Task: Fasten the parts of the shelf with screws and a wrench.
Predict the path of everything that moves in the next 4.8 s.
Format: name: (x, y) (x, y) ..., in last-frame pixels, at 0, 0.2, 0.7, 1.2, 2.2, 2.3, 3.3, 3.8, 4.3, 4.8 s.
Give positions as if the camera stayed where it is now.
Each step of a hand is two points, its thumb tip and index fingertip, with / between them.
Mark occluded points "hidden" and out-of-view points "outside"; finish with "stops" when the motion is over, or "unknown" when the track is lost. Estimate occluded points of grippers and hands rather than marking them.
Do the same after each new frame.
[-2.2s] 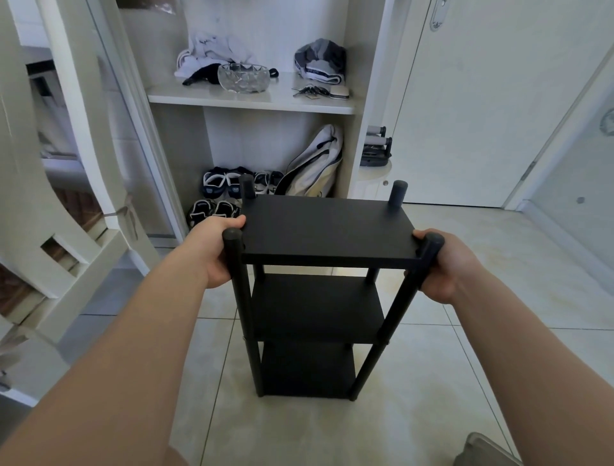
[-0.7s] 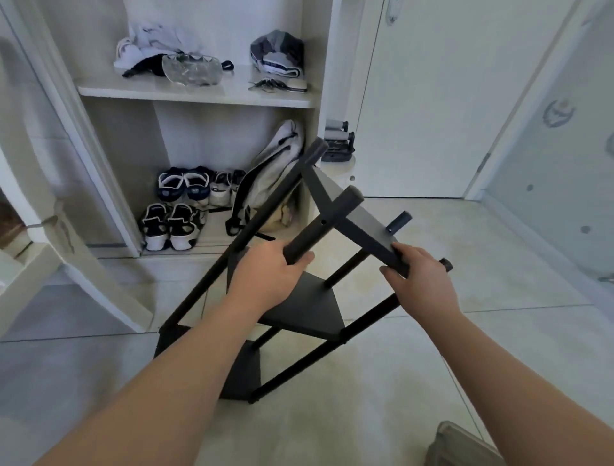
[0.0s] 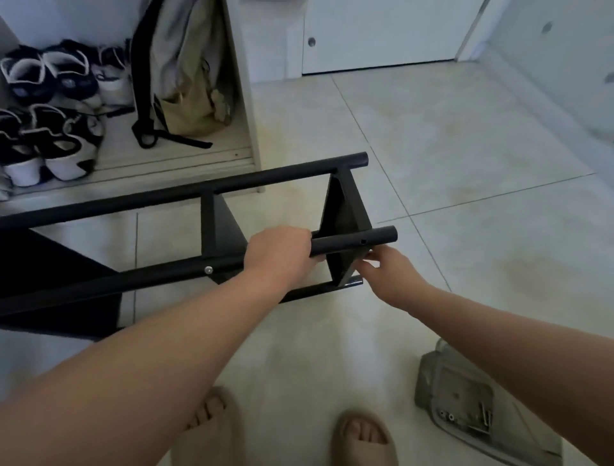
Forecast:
black three-tier shelf: (221, 235) (219, 248) (200, 243) (215, 256) (215, 256) (215, 256) (215, 256) (196, 246) (163, 257) (156, 253)
silver screw: hidden hidden hidden hidden hidden hidden (443, 301) (343, 273) (325, 282) (314, 284)
left hand: (325, 248)/(303, 247) (324, 261)/(305, 258) (294, 261)/(277, 257) (348, 331)/(357, 300) (431, 416)/(428, 402) (429, 416)/(427, 402) (371, 285)/(379, 251) (254, 283)/(239, 284) (268, 257)/(254, 283) (307, 254)/(290, 274)
right hand: (359, 256)/(357, 252) (353, 276)/(348, 259) (359, 295)/(355, 260) (446, 352)/(435, 305) (493, 417)/(488, 404) (490, 413)/(490, 403) (442, 295)/(455, 302) (357, 274)/(353, 276) (338, 285)/(337, 287) (328, 290)/(329, 292)

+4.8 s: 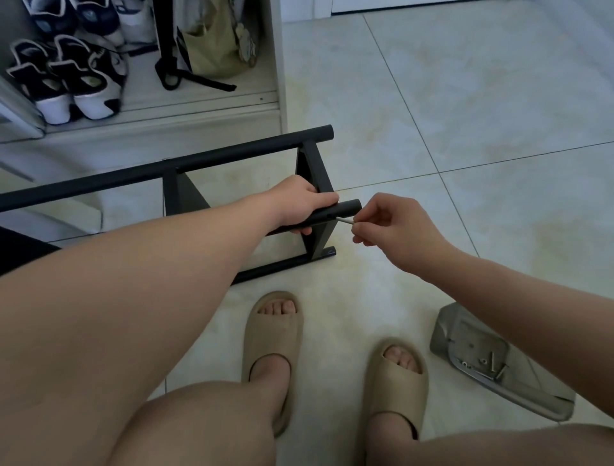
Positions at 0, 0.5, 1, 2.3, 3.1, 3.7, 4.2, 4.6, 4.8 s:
silver screw: (344, 220) (338, 224) (333, 219) (326, 222) hidden hidden hidden (328, 218) (329, 218)
left hand: (337, 194)/(317, 215) (329, 194)/(319, 215) (328, 193)/(322, 215) (327, 194)/(320, 213) (330, 192)/(321, 216) (322, 196)/(320, 215) stops
right hand: (358, 228)/(360, 228) (351, 231)/(353, 231) (341, 229)/(344, 232) (335, 222)/(337, 228) (329, 218)/(337, 223) (331, 220)/(334, 223) (332, 213)/(338, 214) (328, 216)/(339, 216) (329, 217)/(338, 218)

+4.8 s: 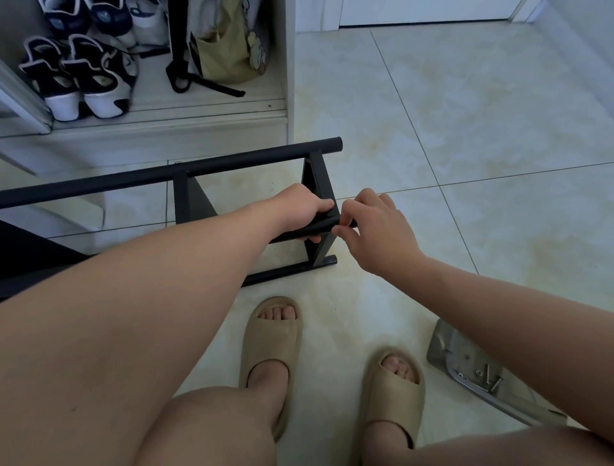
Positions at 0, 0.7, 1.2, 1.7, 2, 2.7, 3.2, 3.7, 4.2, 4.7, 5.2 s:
black three-tier shelf: (194, 206) (193, 206) (187, 208) (194, 206) (192, 205) (193, 206) (193, 207) (193, 213) (195, 213) (201, 224) (201, 224)
left hand: (330, 201)/(325, 222) (332, 199)/(326, 223) (330, 198)/(326, 218) (331, 200)/(327, 224) (331, 200)/(326, 222) (330, 201)/(325, 225) (330, 204)/(324, 230) (331, 209)/(323, 229) (334, 206)/(322, 230) (352, 187)/(342, 181) (462, 325)/(467, 312)
right hand: (335, 226)/(345, 227) (333, 225)/(342, 230) (332, 218)/(343, 228) (334, 228)/(340, 226) (332, 225)/(344, 231) (332, 229)/(341, 228) (328, 228)/(345, 242) (328, 234)/(346, 233) (333, 233)/(339, 229) (400, 269)/(400, 235) (505, 359)/(493, 337)

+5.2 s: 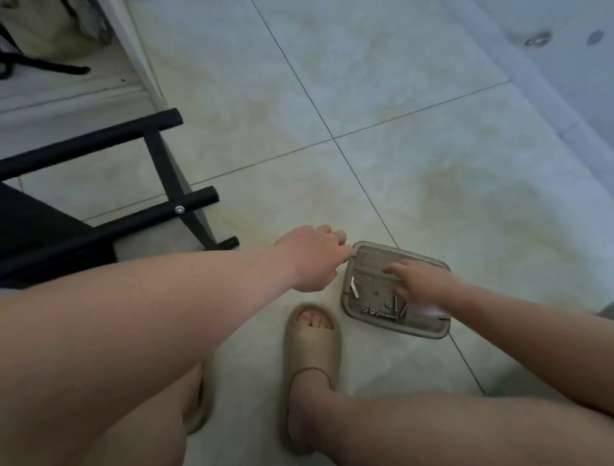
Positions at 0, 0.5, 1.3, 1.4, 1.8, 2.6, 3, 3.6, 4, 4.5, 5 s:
black three-tier shelf: (43, 226) (43, 226) (43, 226) (43, 226) (43, 226) (68, 221) (67, 242) (129, 297) (133, 309) (134, 312) (132, 317)
small silver nut: (372, 311) (372, 311) (376, 251) (360, 225) (176, 210) hidden hidden hidden hidden hidden hidden
left hand: (336, 266)/(344, 251) (349, 311)/(352, 304) (335, 233)/(331, 239) (312, 210)/(310, 227) (190, 171)/(228, 214) (115, 240)/(91, 235) (108, 306)/(77, 303) (179, 435)/(142, 436) (199, 454)/(150, 462) (204, 411)/(168, 438) (217, 406)/(240, 396)
right hand: (390, 285)/(382, 268) (377, 313)/(372, 305) (376, 251)/(376, 253) (362, 226)/(363, 229) (193, 198)/(181, 206) (161, 220)/(185, 210) (172, 290)/(184, 285) (235, 444)/(268, 385) outside/(269, 354) outside/(259, 338) outside/(260, 333)

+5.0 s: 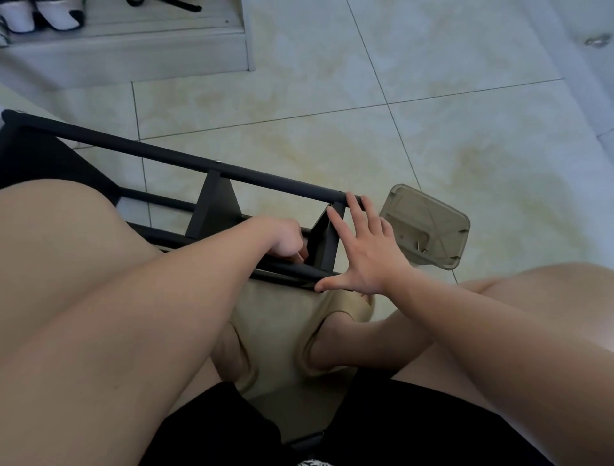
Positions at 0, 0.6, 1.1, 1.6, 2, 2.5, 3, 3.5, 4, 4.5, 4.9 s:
left hand: (294, 251)/(305, 255) (306, 237)/(314, 246) (306, 248)/(315, 249) (312, 262)/(319, 265) (310, 264)/(308, 266) (317, 268)/(309, 269) (317, 271)/(311, 275) (314, 269)/(313, 277) (314, 272)/(312, 279) (309, 269)/(306, 269) (311, 272)/(310, 276)

